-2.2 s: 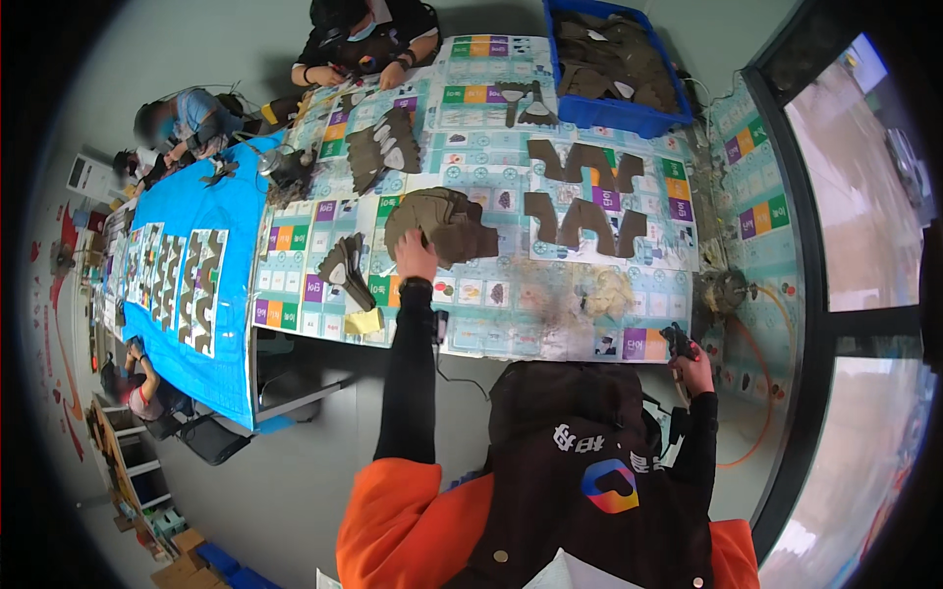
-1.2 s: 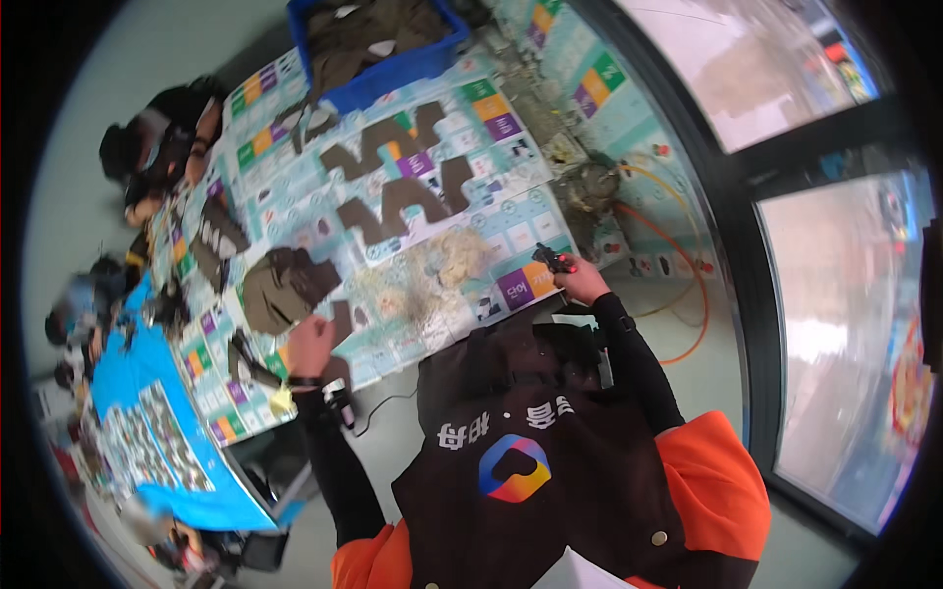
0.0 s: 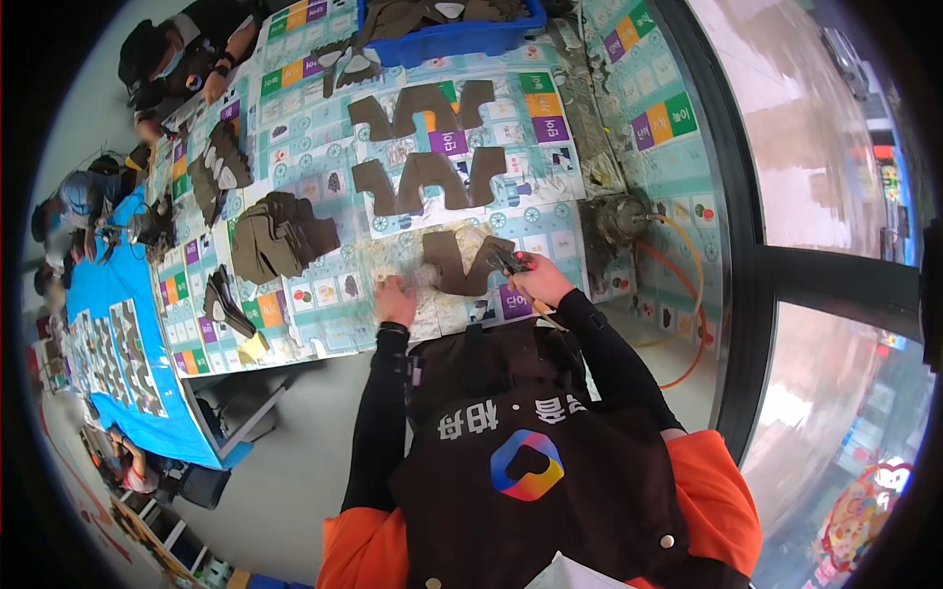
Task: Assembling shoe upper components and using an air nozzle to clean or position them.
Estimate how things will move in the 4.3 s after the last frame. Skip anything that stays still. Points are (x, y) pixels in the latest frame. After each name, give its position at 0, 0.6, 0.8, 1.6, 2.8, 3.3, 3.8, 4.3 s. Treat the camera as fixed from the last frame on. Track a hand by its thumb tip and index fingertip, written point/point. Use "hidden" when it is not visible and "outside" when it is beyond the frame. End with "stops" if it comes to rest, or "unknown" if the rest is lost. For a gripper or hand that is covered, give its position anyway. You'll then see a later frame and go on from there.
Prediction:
black air spray gun with hose: (507, 262) (482, 233) (482, 232) (483, 240) (491, 270) (488, 284) (497, 275) (507, 261)
left hand: (414, 290)/(395, 276) (385, 327)/(341, 296) stops
right hand: (515, 282)/(510, 273) (489, 251)/(487, 247) (489, 248)/(486, 246) (489, 254)/(490, 256) (500, 285)/(500, 282) (499, 300)/(504, 301) (504, 289)/(505, 287) (512, 275)/(514, 279)

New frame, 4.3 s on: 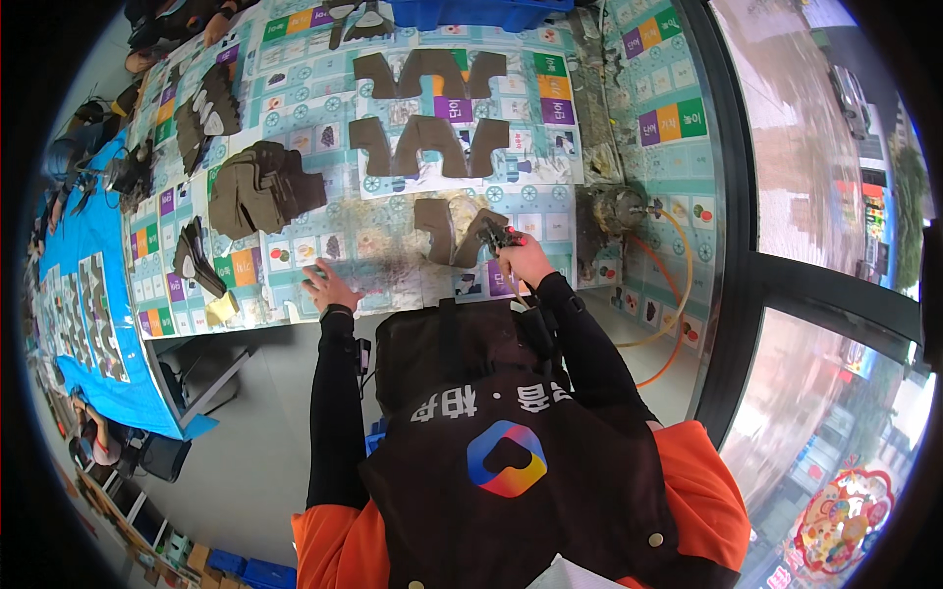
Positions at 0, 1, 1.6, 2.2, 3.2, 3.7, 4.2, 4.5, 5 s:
black air spray gun with hose: (498, 237) (513, 222) (553, 246) (560, 278) (554, 242) (553, 259) (547, 258) (555, 261) (528, 258)
brown V-shaped shoe upper piece: (455, 246) (455, 246) (460, 242) (533, 68) (520, 82) stops
brown V-shaped shoe upper piece: hidden hidden hidden hidden (259, 181) (268, 181) (345, 259) (459, 232) (452, 241)
left hand: (358, 294)/(316, 258) (359, 297)/(315, 260) (446, 247)/(437, 245) (514, 76)/(507, 79) (245, 202)/(235, 181) (259, 194)/(242, 165) (351, 243)/(339, 237) (438, 226)/(435, 226) (431, 242)/(422, 237)
right hand: (502, 252)/(503, 256) (515, 242)/(513, 242) (554, 267)/(548, 258) (561, 295)/(558, 287) (560, 266)/(550, 253) (558, 283)/(550, 267) (547, 280)/(542, 268) (556, 281)/(552, 270) (532, 280)/(530, 265)

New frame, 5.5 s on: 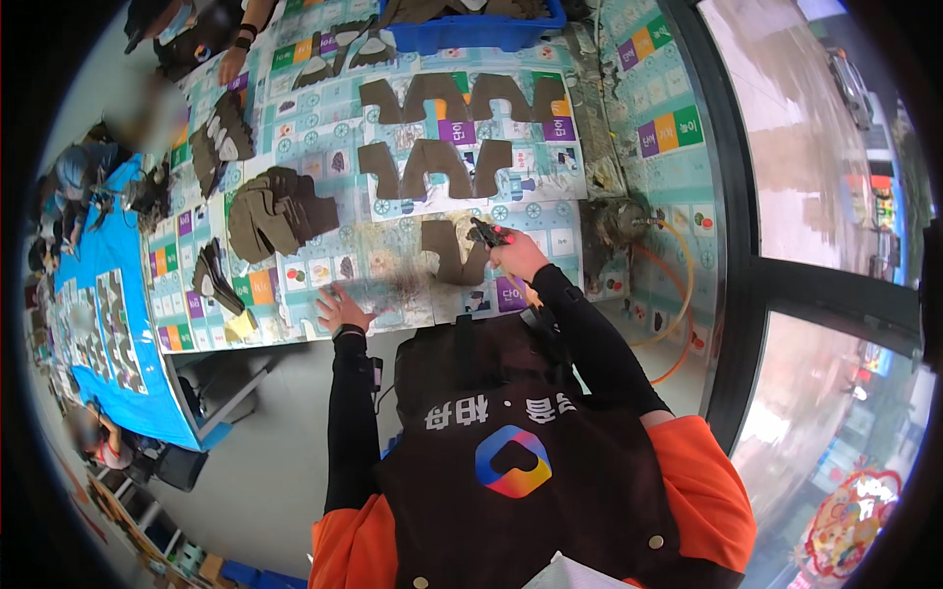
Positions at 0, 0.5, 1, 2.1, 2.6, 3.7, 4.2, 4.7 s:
black air spray gun with hose: (488, 236) (477, 222) (478, 228) (485, 246) (482, 256) (489, 274) stops
right hand: (496, 253)/(493, 246) (483, 238)/(487, 242) (485, 244)/(485, 243) (494, 264)/(492, 262) (491, 270)/(490, 269) (497, 289)/(500, 293) stops

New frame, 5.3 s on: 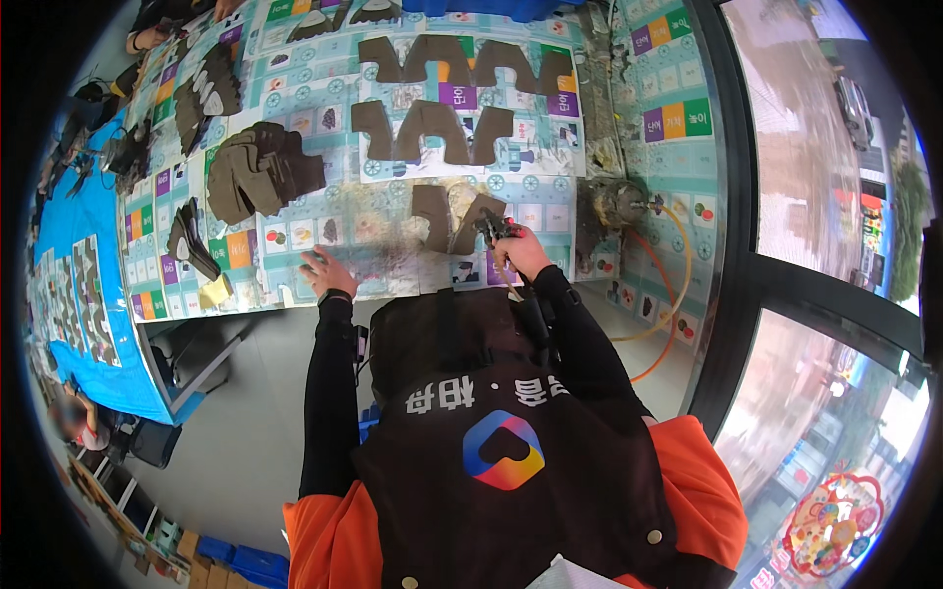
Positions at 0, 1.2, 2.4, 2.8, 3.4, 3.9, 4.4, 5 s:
black air spray gun with hose: (495, 227) (498, 228) (565, 254) (558, 239) (562, 247) (547, 238) (547, 238) hidden
brown V-shaped shoe upper piece: (525, 71) (525, 71) (525, 71) (525, 71) (525, 71) (490, 69) (262, 107) (120, 349)
brown V-shaped shoe upper piece: (451, 236) (451, 236) (526, 142) (532, 145) (532, 145) (509, 141) (343, 190) (158, 346)
laminated picture board with purple labels: (464, 103) (464, 103) (464, 103) (464, 103) (474, 103) (435, 110) (247, 221) (153, 392)
left hand: (356, 279)/(313, 245) (351, 278)/(313, 246) (509, 162)/(503, 166) (359, 185)/(340, 185) (367, 162)/(368, 169) (344, 204)/(338, 188) (276, 328)/(268, 316) (247, 422)/(241, 418)
right hand: (496, 243)/(499, 248) (502, 248)/(501, 251) (555, 276)/(559, 264) (546, 267)/(557, 244) (550, 289)/(565, 274) (535, 284)/(545, 269) (485, 241)/(482, 229) (306, 298)/(299, 293)

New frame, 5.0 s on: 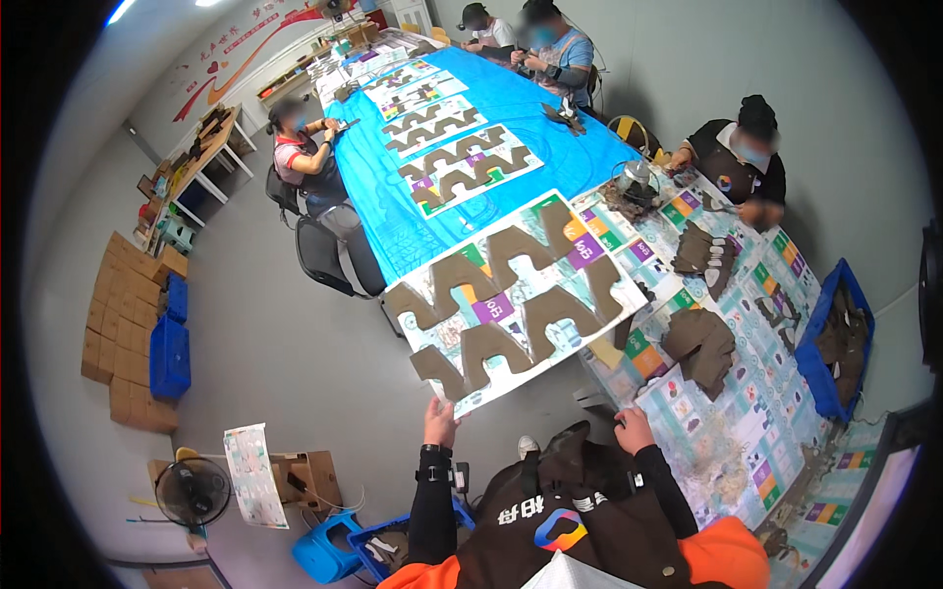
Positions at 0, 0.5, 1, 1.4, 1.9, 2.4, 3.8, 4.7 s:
brown V-shaped shoe upper piece: (532, 249) (517, 217) (529, 197) (528, 199) (528, 199) (528, 199) hidden hidden
brown V-shaped shoe upper piece: (576, 312) (553, 264) (558, 229) (551, 236) (551, 236) (551, 236) hidden hidden
laminated picture board with purple labels: (508, 303) (497, 259) (511, 222) stops
left hand: (451, 403)/(448, 393) (448, 353)/(446, 345) (469, 310)/(468, 307) (444, 366)/(444, 369) (380, 462)/(384, 464) (319, 435)/(323, 437) (224, 323)/(227, 324) (234, 228)/(235, 229)
right hand: (622, 425)/(623, 417) (597, 381)/(598, 375) (603, 344)/(604, 338) (541, 337)/(541, 335) (476, 366)/(482, 367) (362, 340)/(366, 344) (277, 246)/(279, 251) (285, 177)/(286, 180)

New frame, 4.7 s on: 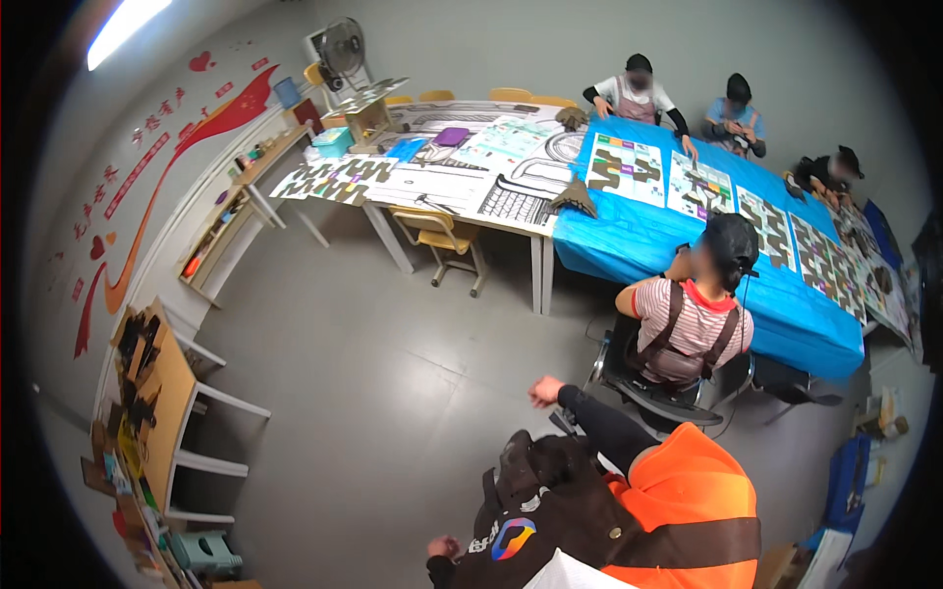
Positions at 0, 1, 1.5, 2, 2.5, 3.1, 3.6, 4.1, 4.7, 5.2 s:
laminated teal train picture board: (508, 144) (495, 145) (496, 143) (496, 149) (459, 215) (504, 333) (525, 539) (650, 580) (819, 533) (862, 472)
left hand: (433, 528)/(435, 528) (411, 446)/(412, 449) (397, 441)/(404, 446) (397, 432)/(404, 438) (396, 394)/(397, 394) (417, 373)/(422, 371) (499, 369)/(496, 372) (580, 416)/(577, 419) (719, 459)/(715, 460) (786, 468)/(783, 470)
right hand: (531, 393)/(532, 396) (508, 198)/(513, 197) (508, 183)/(507, 188) (502, 190)/(503, 189) (524, 291)/(523, 285) (543, 411)/(544, 412) (536, 556)/(534, 556) outside/(608, 588) (731, 588)/(737, 587) (810, 509)/(812, 506)

